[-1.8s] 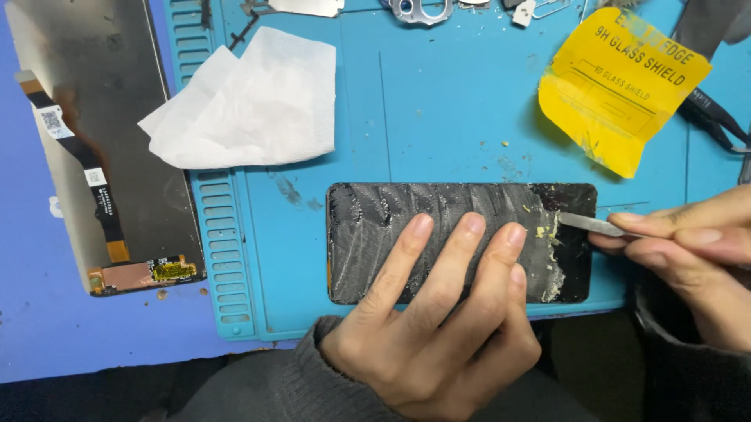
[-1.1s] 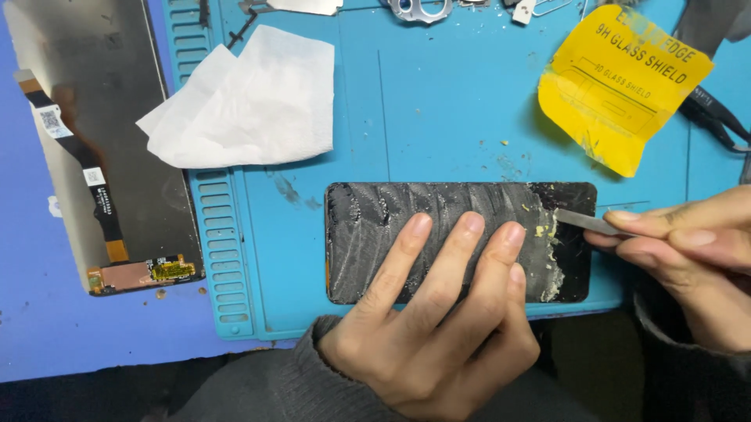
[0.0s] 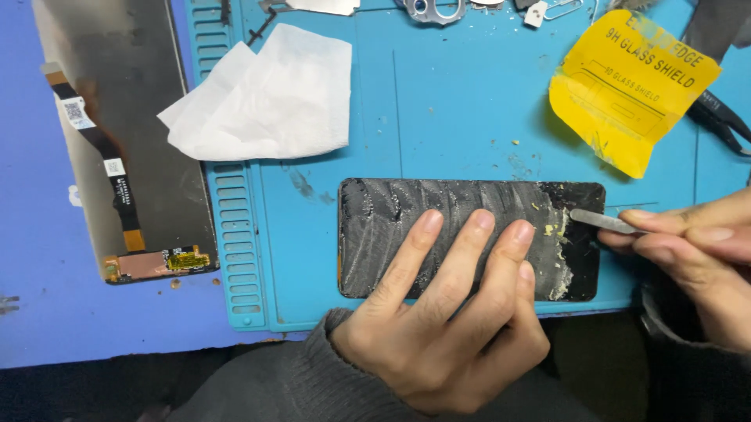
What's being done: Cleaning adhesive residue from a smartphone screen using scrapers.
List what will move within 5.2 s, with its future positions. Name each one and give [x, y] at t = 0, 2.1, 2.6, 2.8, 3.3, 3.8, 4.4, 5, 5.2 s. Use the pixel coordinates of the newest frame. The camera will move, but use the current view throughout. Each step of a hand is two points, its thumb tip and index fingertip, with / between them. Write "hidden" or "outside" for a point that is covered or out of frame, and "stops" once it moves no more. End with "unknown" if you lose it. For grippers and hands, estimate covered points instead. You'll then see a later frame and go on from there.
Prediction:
flat metal scraper: [611, 223] outside outside outside outside hidden hidden hidden hidden
yellow 9H glass shield plastic film: [629, 90] [629, 90] [640, 92] [660, 207] [615, 239] [625, 240] [610, 223] [603, 224] [600, 223]
left hand: [532, 279]/[521, 280] [545, 313]/[536, 301] [537, 316]/[527, 303] [530, 310]/[529, 299] [518, 300]/[517, 297] [497, 264]/[495, 269] [488, 251]/[485, 271] stops
right hand: [690, 269]/[668, 229] [687, 201]/outside [611, 116]/[608, 94] [673, 233]/[640, 209] [600, 263]/[593, 236] [611, 258]/[629, 246] [593, 231]/[617, 233] [583, 229]/[599, 230] [578, 236]/[597, 229]

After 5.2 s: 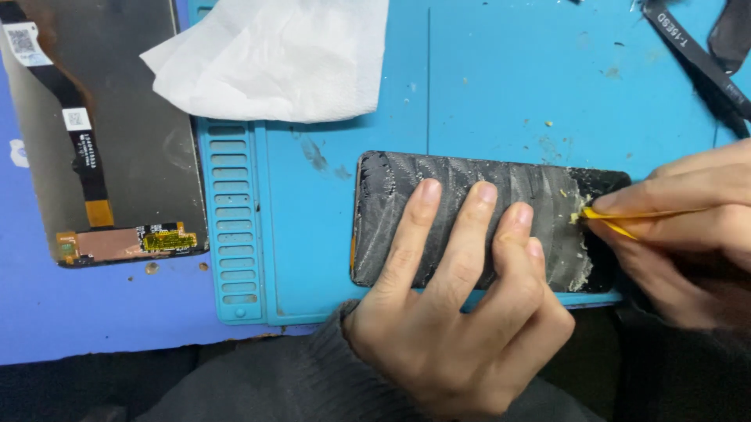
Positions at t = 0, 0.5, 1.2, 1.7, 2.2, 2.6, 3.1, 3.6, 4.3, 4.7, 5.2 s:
yellow 9H glass shield plastic film: [622, 217] [626, 208] [647, 204] [642, 211] [628, 208] [638, 201] [643, 205] [637, 192] [641, 196] [635, 201] [633, 196]
right hand: [595, 230]/[619, 223] [604, 212]/[617, 211] [637, 217]/[617, 201] [617, 212]/[610, 211] [597, 206]/[589, 213] [617, 210]/[608, 206] [626, 227]/[619, 199] [612, 208]/[612, 199] [624, 208]/[613, 192] [621, 213]/[602, 202] [604, 204]/[598, 198]

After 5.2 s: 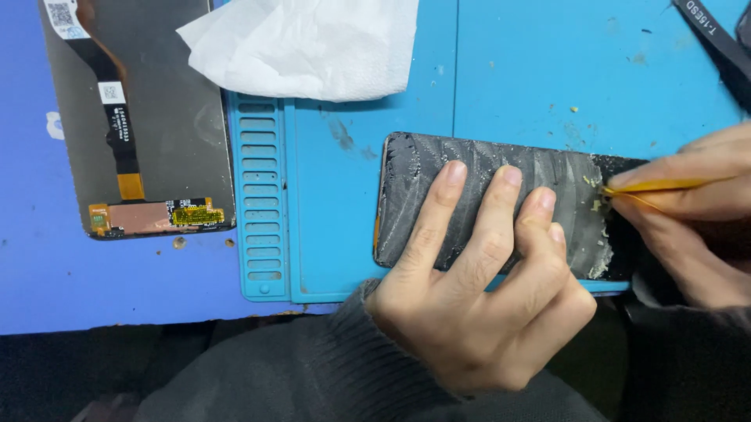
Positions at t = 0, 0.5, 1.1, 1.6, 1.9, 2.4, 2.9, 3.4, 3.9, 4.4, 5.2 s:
yellow 9H glass shield plastic film: [651, 185] [640, 185] [671, 186] [664, 187] [656, 182] [648, 185] [653, 190] [656, 200] [665, 205] [670, 206] [663, 202]
left hand: [560, 216]/[549, 247] [551, 218]/[546, 246] [559, 206]/[553, 244] [553, 210]/[546, 251] [557, 215]/[552, 253] [556, 215]/[552, 248] [561, 218]/[552, 246] [551, 209]/[545, 247] [569, 229]/[555, 256] [558, 229]/[549, 260] [567, 235]/[551, 260]
right hand: [621, 194]/[615, 188] [614, 190]/[615, 186] [649, 196]/[638, 182] [648, 202]/[628, 182] [634, 201]/[619, 183] [618, 191]/[615, 186] [623, 195]/[618, 186] [637, 210]/[626, 197] [638, 216]/[637, 204] [647, 219]/[636, 202] [632, 214]/[639, 209]

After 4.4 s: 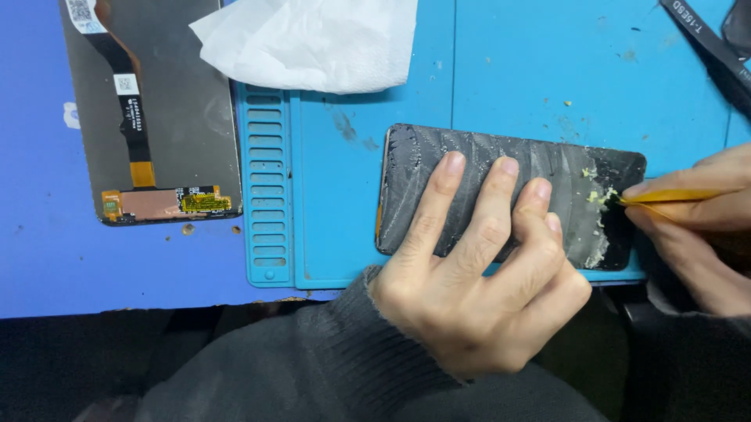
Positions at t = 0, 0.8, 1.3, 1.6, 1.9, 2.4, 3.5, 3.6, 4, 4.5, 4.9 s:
yellow 9H glass shield plastic film: [664, 196] [657, 191] [655, 194] [652, 197] [638, 194] [649, 193] [646, 186] [652, 183] [653, 184] [661, 187] [636, 175]
left hand: [555, 209]/[547, 241] [563, 215]/[549, 241] [561, 206]/[555, 239] [568, 212]/[552, 242] [567, 216]/[551, 246] [565, 213]/[553, 244] [568, 216]/[552, 246] [570, 214]/[551, 244] [567, 214]/[552, 240] [563, 204]/[553, 236] [571, 215]/[553, 240]
right hand: [643, 208]/[632, 193] [628, 203]/[635, 198] [623, 201]/[637, 200] [613, 205]/[633, 210] [597, 203]/[623, 216] [611, 211]/[635, 211] [611, 201]/[634, 205] [617, 192]/[642, 205] [622, 199]/[646, 199] [629, 200]/[645, 196] [595, 181]/[623, 191]

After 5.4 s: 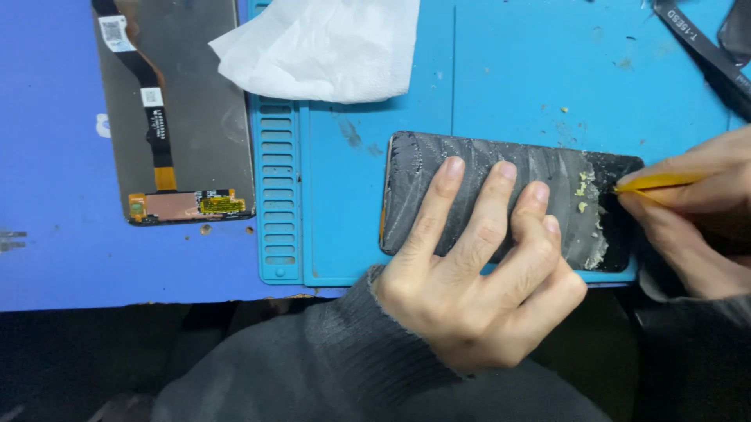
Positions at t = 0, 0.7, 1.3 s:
yellow 9H glass shield plastic film: [656, 182] [645, 192] [632, 190]
right hand: [626, 193]/[636, 187] [612, 205]/[636, 209] [596, 195]/[629, 209]

